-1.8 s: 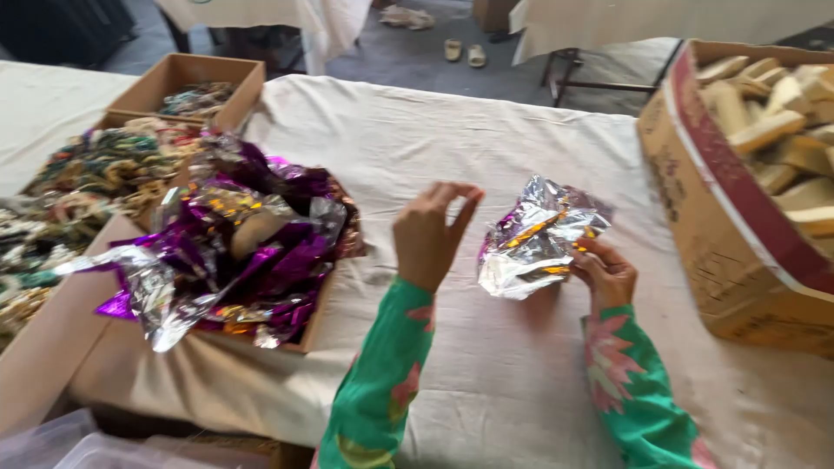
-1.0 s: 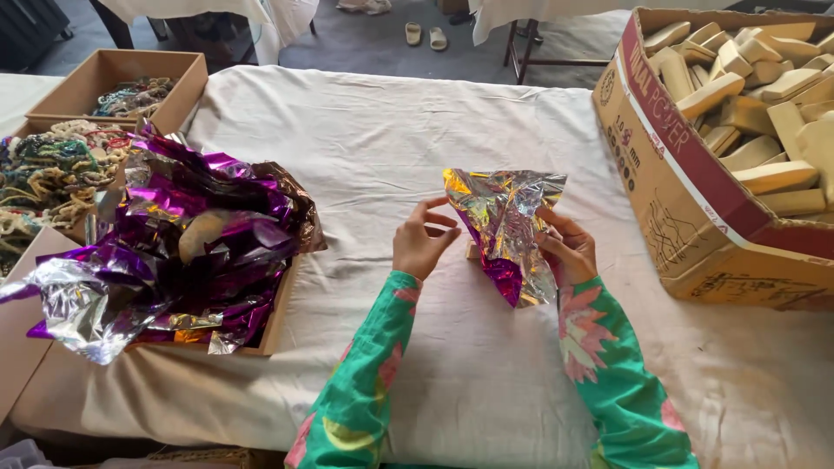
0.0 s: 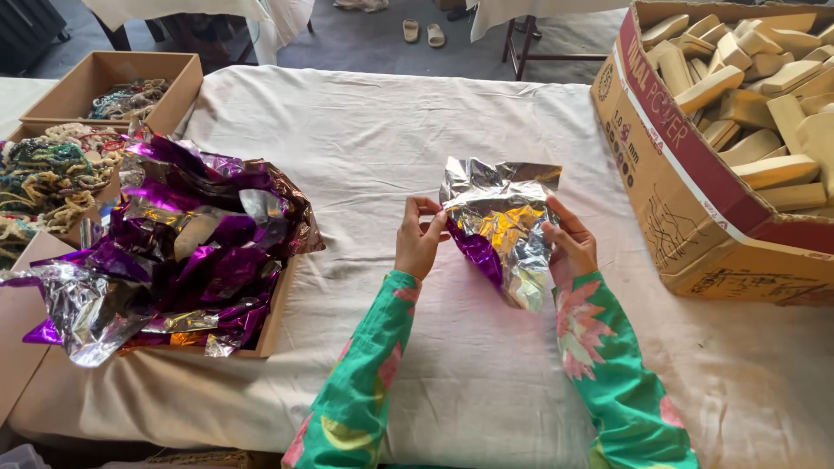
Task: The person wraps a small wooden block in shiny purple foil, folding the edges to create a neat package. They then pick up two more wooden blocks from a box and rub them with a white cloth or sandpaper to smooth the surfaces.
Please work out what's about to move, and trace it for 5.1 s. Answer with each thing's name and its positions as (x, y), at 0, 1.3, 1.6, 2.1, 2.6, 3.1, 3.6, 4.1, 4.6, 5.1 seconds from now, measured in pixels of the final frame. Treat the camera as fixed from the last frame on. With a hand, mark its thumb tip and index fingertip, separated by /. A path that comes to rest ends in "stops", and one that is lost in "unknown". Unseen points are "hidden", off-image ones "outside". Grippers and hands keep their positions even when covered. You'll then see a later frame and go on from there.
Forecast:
purple and silver foil sheet: (500, 224) (501, 221) (494, 197) (500, 226) (504, 212) (492, 202) (446, 178) (428, 183) (414, 168) (460, 226)
small wooden block: (491, 249) (491, 249) (491, 249) (491, 249) (491, 249) (491, 249) (502, 248) (501, 249) (515, 248) (526, 241)
left hand: (446, 211)/(433, 206) (456, 228)/(452, 192) (452, 224)/(443, 187) (462, 238)/(445, 187) (473, 237)/(441, 194) (468, 241)/(473, 228) (455, 230)/(455, 228) (453, 225)/(451, 220) (441, 220)/(454, 194) (467, 255)/(471, 243)
right hand: (545, 228)/(550, 199) (540, 239)/(557, 191) (542, 234)/(552, 195) (535, 245)/(554, 192) (530, 246)/(556, 192) (567, 213)/(562, 196) (509, 261)/(514, 229) (507, 264)/(508, 233) (518, 263)/(520, 230) (523, 257)/(537, 233)

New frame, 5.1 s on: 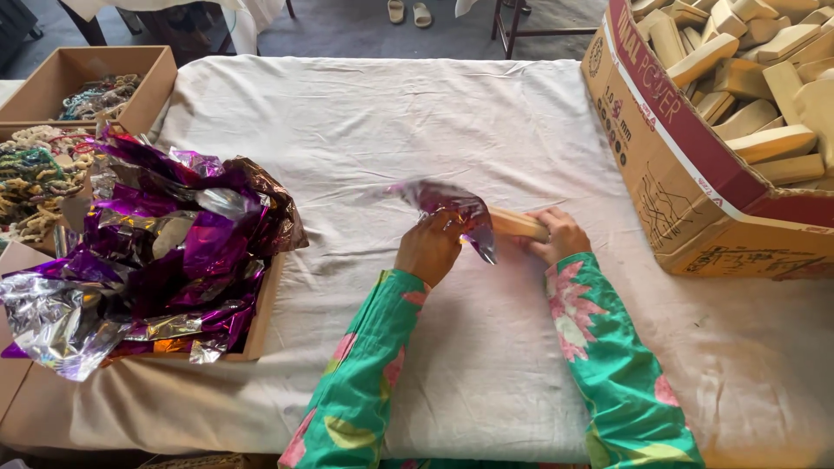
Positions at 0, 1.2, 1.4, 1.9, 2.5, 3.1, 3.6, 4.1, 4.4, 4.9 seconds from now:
purple and silver foil sheet: (450, 211) (471, 181) (474, 195) (476, 198) stops
small wooden block: (516, 224) (496, 225) (499, 225) (491, 237) stops
left hand: (457, 240)/(461, 228) (467, 249)/(467, 243) (444, 242)/(444, 224) (447, 245)/(448, 201) (461, 244)/(461, 213) (461, 239)/(453, 220) (464, 252)/(463, 214) stops
right hand: (515, 240)/(528, 215) (497, 243)/(507, 216) (500, 242)/(509, 214) (494, 252)/(496, 217) (498, 249)/(500, 217) (501, 242)/(505, 219) (495, 252)/(499, 217) stops

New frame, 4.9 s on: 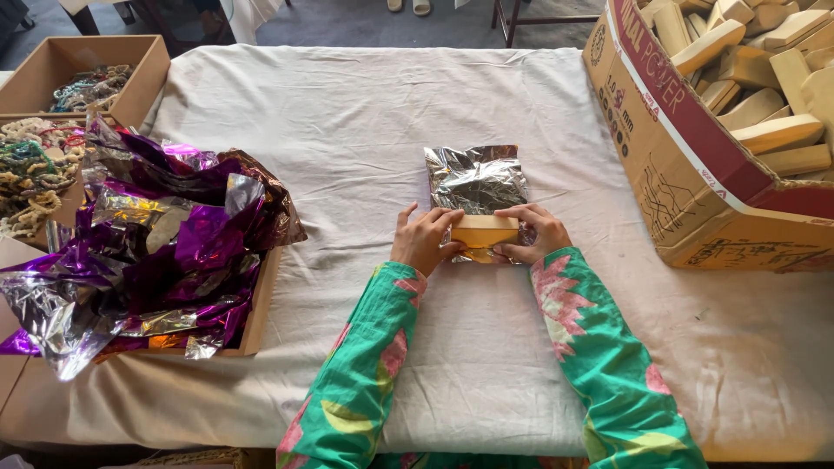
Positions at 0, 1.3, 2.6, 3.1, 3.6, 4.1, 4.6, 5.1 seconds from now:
left hand: (462, 246)/(461, 211) (470, 243)/(475, 226) (439, 250)/(450, 220) (470, 240)/(470, 223) (469, 232)/(467, 224) (466, 229)/(462, 224) (481, 260)/(481, 230) (477, 249)/(481, 227)
right hand: (498, 248)/(498, 212) (494, 250)/(498, 214) (497, 240)/(497, 213) (495, 241)/(495, 216) (499, 238)/(497, 225) (498, 237)/(498, 226) (501, 235)/(500, 223) (505, 224)/(502, 219)

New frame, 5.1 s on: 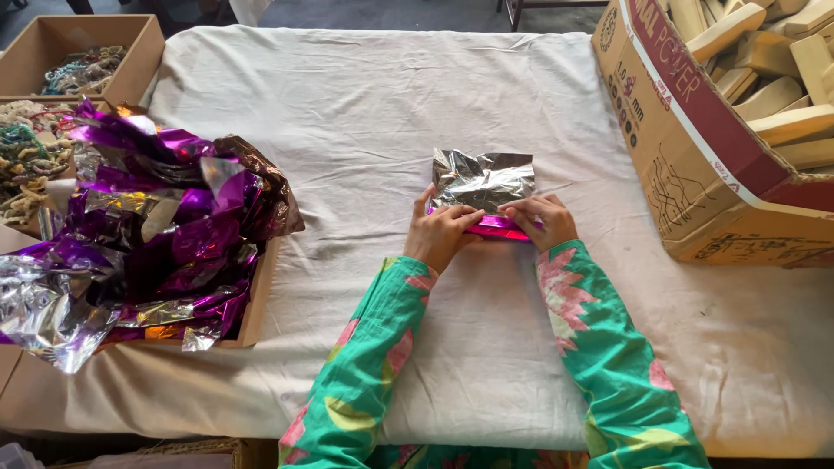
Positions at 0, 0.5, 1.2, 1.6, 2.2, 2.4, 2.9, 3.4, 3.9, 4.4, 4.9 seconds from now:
left hand: (478, 237)/(483, 214) (480, 231)/(478, 207) (432, 244)/(439, 221) (440, 243)/(424, 231) (477, 233)/(469, 212) (474, 227)/(466, 212) (470, 221)/(467, 206) (468, 217)/(461, 205) (475, 229)/(474, 207) (469, 243)/(470, 207) (468, 242)/(461, 199)
right hand: (507, 212)/(504, 206) (498, 239)/(502, 214) (497, 239)/(502, 214) (497, 238)/(502, 214) (499, 238)/(507, 214) (497, 237)/(504, 213) (505, 227)/(513, 211) (504, 223)/(514, 212) (503, 223)/(516, 209) (502, 225)/(498, 192) (488, 243)/(493, 204)

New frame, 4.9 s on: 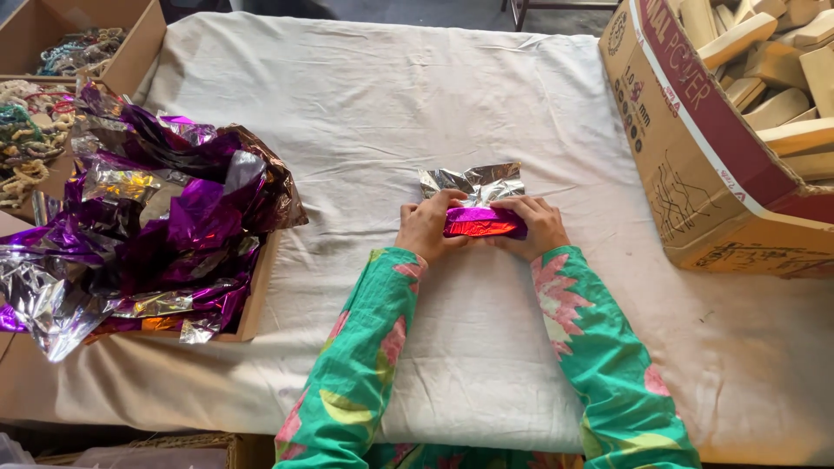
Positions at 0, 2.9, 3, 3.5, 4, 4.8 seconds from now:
right hand: (487, 242)/(494, 204) (491, 234)/(497, 198) (489, 235)/(495, 200) (488, 233)/(494, 199) (487, 237)/(493, 198) (501, 213)/(514, 171)

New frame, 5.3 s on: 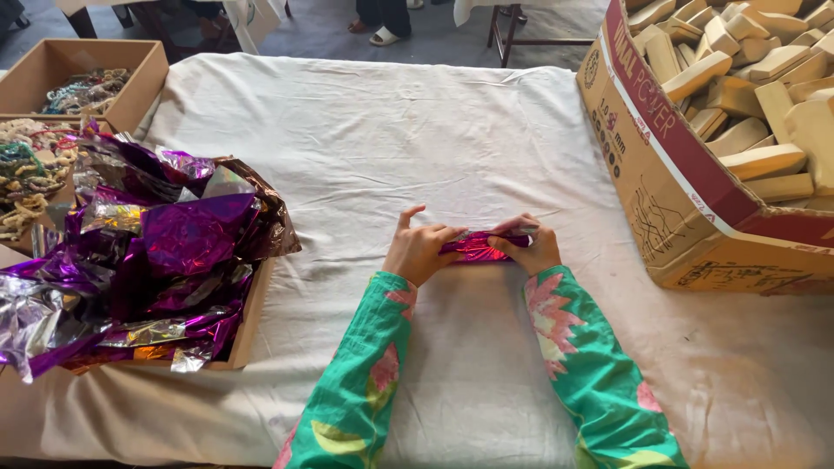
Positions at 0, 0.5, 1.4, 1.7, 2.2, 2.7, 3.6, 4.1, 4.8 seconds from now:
purple and silver foil sheet: (478, 246) (478, 245) (474, 244) (467, 240) (474, 241) (477, 243) (462, 242) (467, 238) (475, 236)
left hand: (462, 255)/(466, 231) (455, 243)/(456, 239) (451, 238)/(450, 233) (437, 224)/(436, 218) (476, 245)/(463, 197) (466, 247)/(464, 232) (443, 236)/(440, 230) (388, 214)/(397, 205) (457, 243)/(472, 220)
right hand: (490, 241)/(496, 231) (493, 253)/(491, 238) (491, 254)/(492, 235) (496, 244)/(495, 232) (501, 242)/(499, 233) (500, 236)/(501, 209) (487, 245)/(487, 232) stops

